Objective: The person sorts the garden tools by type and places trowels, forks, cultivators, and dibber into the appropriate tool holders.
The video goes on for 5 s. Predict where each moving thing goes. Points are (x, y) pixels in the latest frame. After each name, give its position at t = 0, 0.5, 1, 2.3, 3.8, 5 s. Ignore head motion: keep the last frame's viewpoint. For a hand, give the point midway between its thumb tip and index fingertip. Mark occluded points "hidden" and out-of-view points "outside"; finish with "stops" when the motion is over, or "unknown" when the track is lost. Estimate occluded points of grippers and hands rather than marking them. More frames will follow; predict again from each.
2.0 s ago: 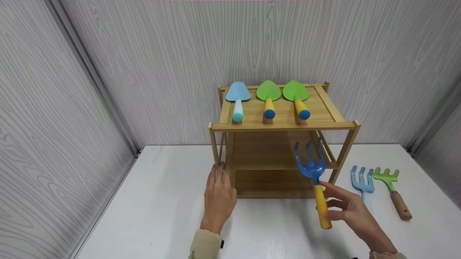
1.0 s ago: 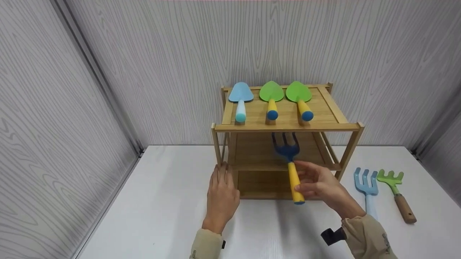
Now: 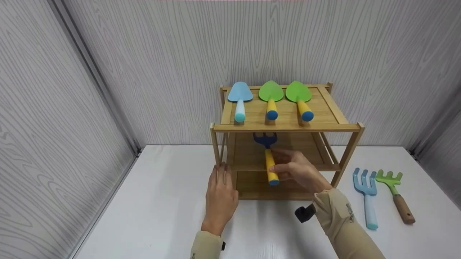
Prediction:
dark blue garden fork with yellow handle: (269, 153) (258, 150) (250, 145) (249, 142) (245, 144) (245, 144)
right hand: (268, 155) (258, 151) (251, 148) (249, 146) (296, 155) (324, 164)

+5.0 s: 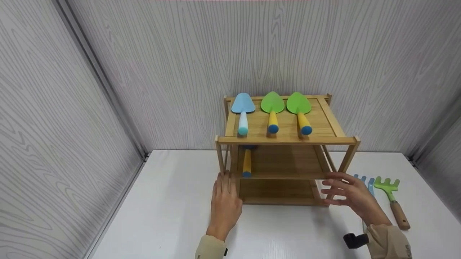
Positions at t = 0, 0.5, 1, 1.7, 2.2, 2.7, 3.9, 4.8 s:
light blue garden fork: (370, 191) (370, 191) (370, 191) (370, 191) (370, 191) (370, 191) (363, 202) (356, 201)
right hand: (322, 173) (333, 175) (342, 179) (351, 183) (362, 183) (366, 187) (364, 207) (358, 206)

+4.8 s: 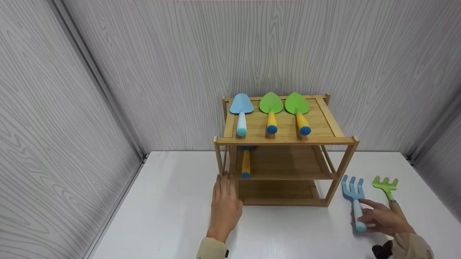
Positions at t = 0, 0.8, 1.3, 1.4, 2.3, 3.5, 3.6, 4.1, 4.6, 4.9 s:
light blue garden fork: (356, 202) (357, 200) (361, 196) (362, 196) (365, 199) (356, 202) (353, 202) (345, 199) (340, 198) (330, 195)
right hand: (357, 206) (356, 205) (359, 204) (360, 204) (360, 206) (350, 209) (348, 209) (341, 206) (336, 205) (327, 201)

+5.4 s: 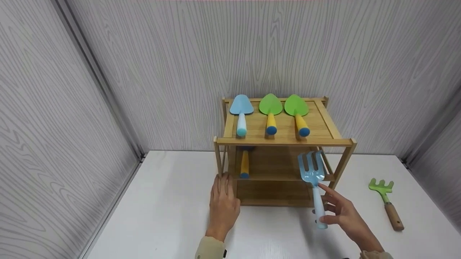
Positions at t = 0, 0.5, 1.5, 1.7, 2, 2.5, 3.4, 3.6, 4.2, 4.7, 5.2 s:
light blue garden fork: (316, 189) (309, 183) (292, 169) (290, 167) (286, 164) (280, 157) (269, 155) stops
right hand: (313, 196) (308, 193) (292, 176) (290, 173) (287, 170) (279, 162) (271, 161) (270, 159) (273, 156) (273, 153) (276, 151)

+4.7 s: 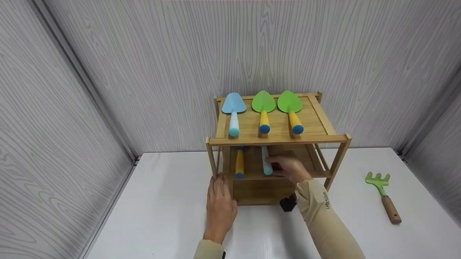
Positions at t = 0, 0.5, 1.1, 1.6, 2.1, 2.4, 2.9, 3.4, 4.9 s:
right hand: (268, 151) (270, 149) (286, 155) (295, 163) (308, 169) (317, 174) (336, 178) (350, 180) (380, 180)

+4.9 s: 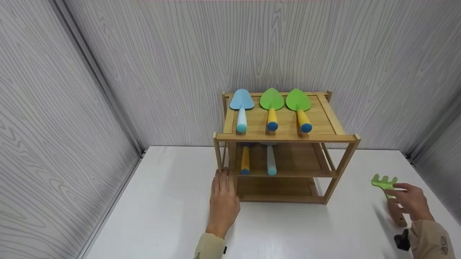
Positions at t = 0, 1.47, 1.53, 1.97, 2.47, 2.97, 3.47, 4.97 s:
green hand rake with wooden handle: (391, 199) (386, 197) (385, 197) (376, 193) (371, 187) (367, 190) (361, 192) (355, 202)
right hand: (387, 183) (385, 198) (382, 199) (374, 197) (371, 191) (366, 194) (362, 195) (354, 202)

